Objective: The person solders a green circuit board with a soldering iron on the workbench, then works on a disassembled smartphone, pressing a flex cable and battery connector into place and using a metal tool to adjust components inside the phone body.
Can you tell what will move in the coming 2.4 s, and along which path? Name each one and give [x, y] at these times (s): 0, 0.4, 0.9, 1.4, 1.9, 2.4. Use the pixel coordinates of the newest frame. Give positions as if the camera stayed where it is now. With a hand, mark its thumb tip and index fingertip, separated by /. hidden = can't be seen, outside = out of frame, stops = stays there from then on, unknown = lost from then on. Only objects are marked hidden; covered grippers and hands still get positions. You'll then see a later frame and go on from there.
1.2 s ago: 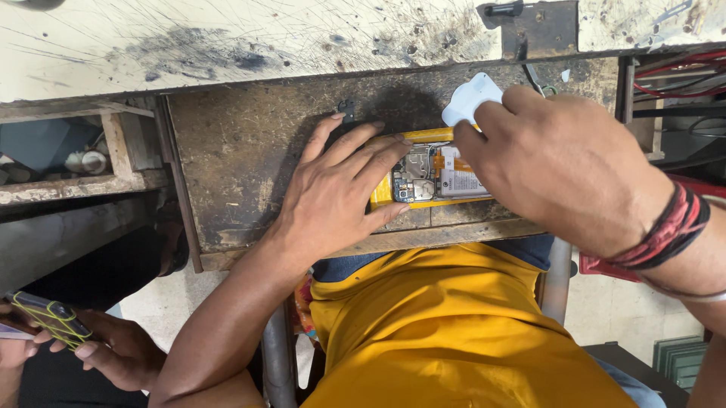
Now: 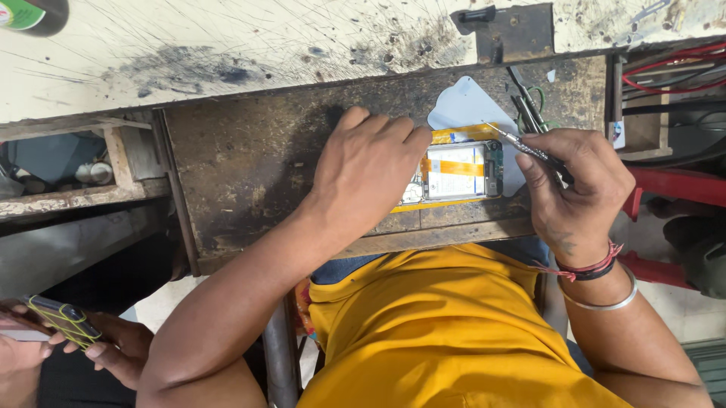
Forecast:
left hand: [402, 150]/[409, 147] [410, 154]/[409, 150] [410, 154]/[401, 151] [392, 147]/[397, 132] [317, 153]/[319, 146] [348, 177]/[350, 159]
right hand: [519, 151]/[532, 139] [509, 157]/[523, 151] stops

